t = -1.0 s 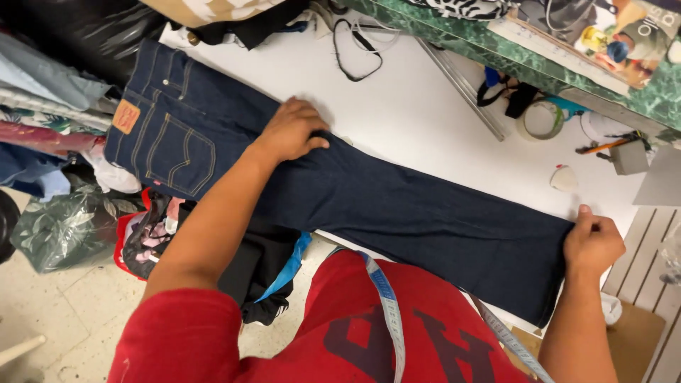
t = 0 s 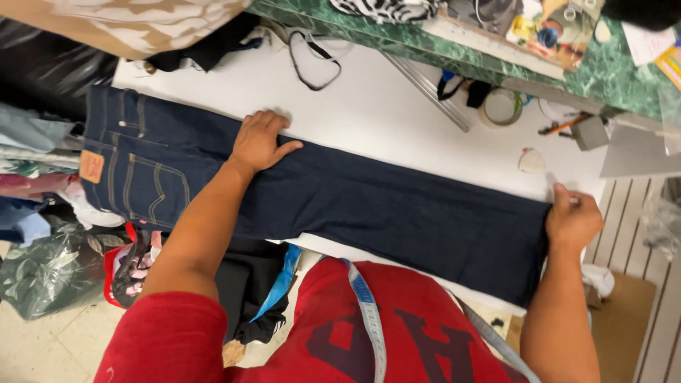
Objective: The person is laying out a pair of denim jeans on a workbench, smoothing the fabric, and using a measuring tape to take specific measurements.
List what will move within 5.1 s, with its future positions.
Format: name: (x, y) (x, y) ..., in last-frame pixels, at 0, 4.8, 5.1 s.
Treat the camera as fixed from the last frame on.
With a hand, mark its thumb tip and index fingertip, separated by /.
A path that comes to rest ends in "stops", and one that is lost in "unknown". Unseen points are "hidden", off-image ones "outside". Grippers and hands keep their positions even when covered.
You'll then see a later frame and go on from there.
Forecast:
dark blue denim jeans: (309, 191) (294, 298) (314, 201)
left hand: (299, 143)/(286, 123) (16, 121)/(22, 146) (66, 89)/(59, 113)
right hand: (561, 185)/(569, 194) outside (562, 202)/(567, 206)

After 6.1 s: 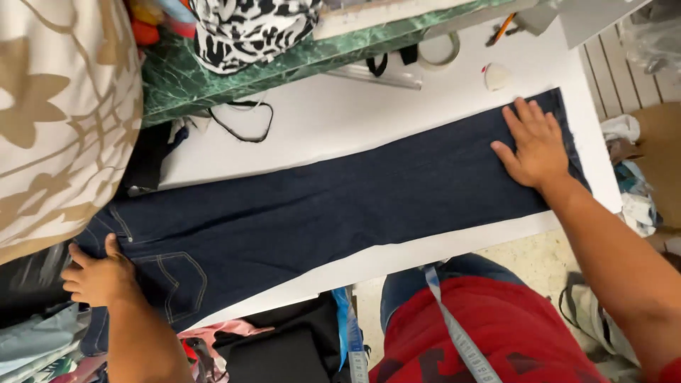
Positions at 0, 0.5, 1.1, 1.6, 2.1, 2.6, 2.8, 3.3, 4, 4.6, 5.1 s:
dark blue denim jeans: (314, 213) (353, 256) (353, 256) (353, 256) (344, 231) (381, 219) (365, 222) (344, 228) (353, 227) (344, 229) (343, 227)
left hand: (107, 232)/(70, 248) (286, 231)/(263, 207) (386, 236)/(371, 203) (444, 235)/(441, 199) (564, 221)/(563, 189) (565, 210)/(572, 180) (551, 210)/(566, 183) (495, 199)/(463, 174) (516, 211)/(507, 184) (517, 214)/(515, 182) (586, 214)/(587, 185)
right hand: (496, 144)/(506, 108) (500, 153)/(507, 118) (495, 155)/(502, 120) (625, 140)/(633, 117) (569, 189)/(581, 185) (597, 174)/(601, 155) (577, 173)/(581, 153) (565, 170)/(573, 162) (590, 187)/(584, 181) (594, 184)/(586, 188) (583, 153)/(571, 151)

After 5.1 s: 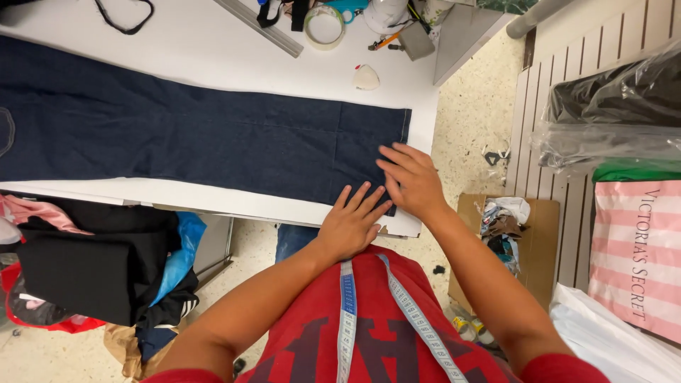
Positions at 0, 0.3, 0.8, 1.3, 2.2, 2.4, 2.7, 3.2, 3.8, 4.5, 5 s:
left hand: (379, 227)/(390, 203) (382, 232)/(390, 204) (316, 211)/(333, 188) (308, 208)/(312, 206) (392, 218)/(385, 220) (397, 198)/(401, 173) (395, 207)/(396, 174) (353, 153)/(346, 119) (360, 142)/(349, 109) (360, 143)/(346, 107) (394, 207)/(391, 166)
right hand: (387, 170)/(376, 162) (388, 163)/(393, 134) (368, 159)/(383, 123) (357, 191)/(365, 151) (397, 149)/(399, 128) (391, 160)/(399, 131) (394, 146)/(404, 116) (369, 166)/(384, 129) (397, 139)/(403, 128) (396, 115)/(401, 114) (398, 124)/(416, 114)

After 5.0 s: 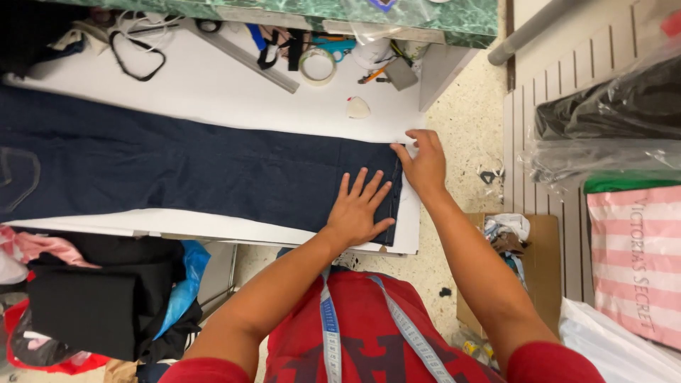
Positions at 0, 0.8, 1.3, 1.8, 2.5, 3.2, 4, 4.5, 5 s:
dark blue denim jeans: (140, 161) (140, 161) (140, 161) (140, 161) (180, 182) (160, 175) (122, 160) stops
left hand: (394, 223)/(389, 184) (361, 235)/(366, 211) (218, 217)/(220, 190) (140, 217)/(150, 205) outside outside unknown
right hand: (393, 145)/(409, 135) (363, 195)/(382, 161) (365, 200)/(383, 162) (381, 204)/(393, 161) (383, 180)/(413, 155) (360, 165)/(393, 142) (378, 163)/(401, 145) (405, 174)/(412, 165) (388, 147)/(387, 135)

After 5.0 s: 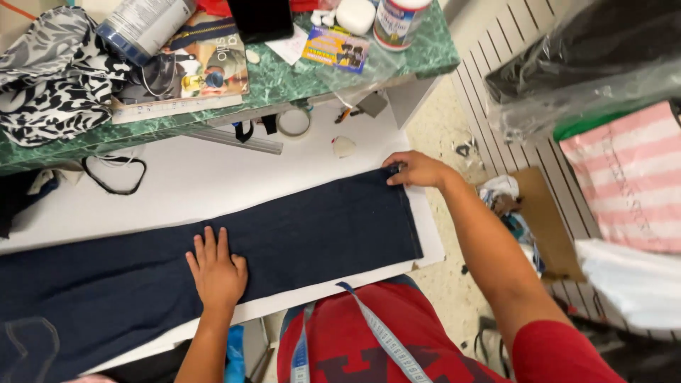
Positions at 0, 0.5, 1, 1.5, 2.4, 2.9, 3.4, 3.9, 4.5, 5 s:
dark blue denim jeans: (149, 285) (161, 283) (182, 276) stops
left hand: (234, 254)/(224, 229) (249, 240)/(224, 223) (426, 222)/(400, 193) (413, 252)/(410, 239) (366, 257)/(361, 244) (398, 270)/(396, 259) (382, 276)/(374, 259) (367, 282)/(367, 264) (376, 264)/(375, 254) (381, 268)/(380, 253)
right hand: (390, 176)/(384, 164) (401, 163)/(393, 163) (390, 175)/(378, 162) (396, 202)/(377, 160) (425, 251)/(410, 240) (424, 239)/(415, 234) (432, 220)/(425, 228) (430, 235)/(426, 238) (433, 243)/(427, 243) (404, 191)/(404, 181)

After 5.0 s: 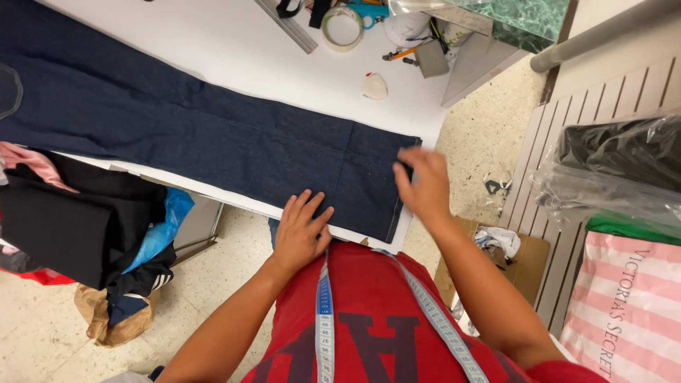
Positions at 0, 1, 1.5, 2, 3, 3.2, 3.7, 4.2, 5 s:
left hand: (327, 224)/(336, 211) (365, 241)/(384, 230) (324, 208)/(326, 203) (309, 207)/(316, 188) (310, 216)/(312, 181) (323, 220)/(330, 191) (331, 222)/(338, 195) (331, 225)/(341, 199) (371, 246)/(399, 229)
right hand: (397, 168)/(403, 159) (374, 176)/(396, 147) (369, 201)/(367, 177) (381, 223)/(363, 212) (393, 245)/(393, 232) (395, 238)/(396, 220) (397, 233)/(388, 230) (418, 233)/(403, 233) (417, 149)/(431, 132)

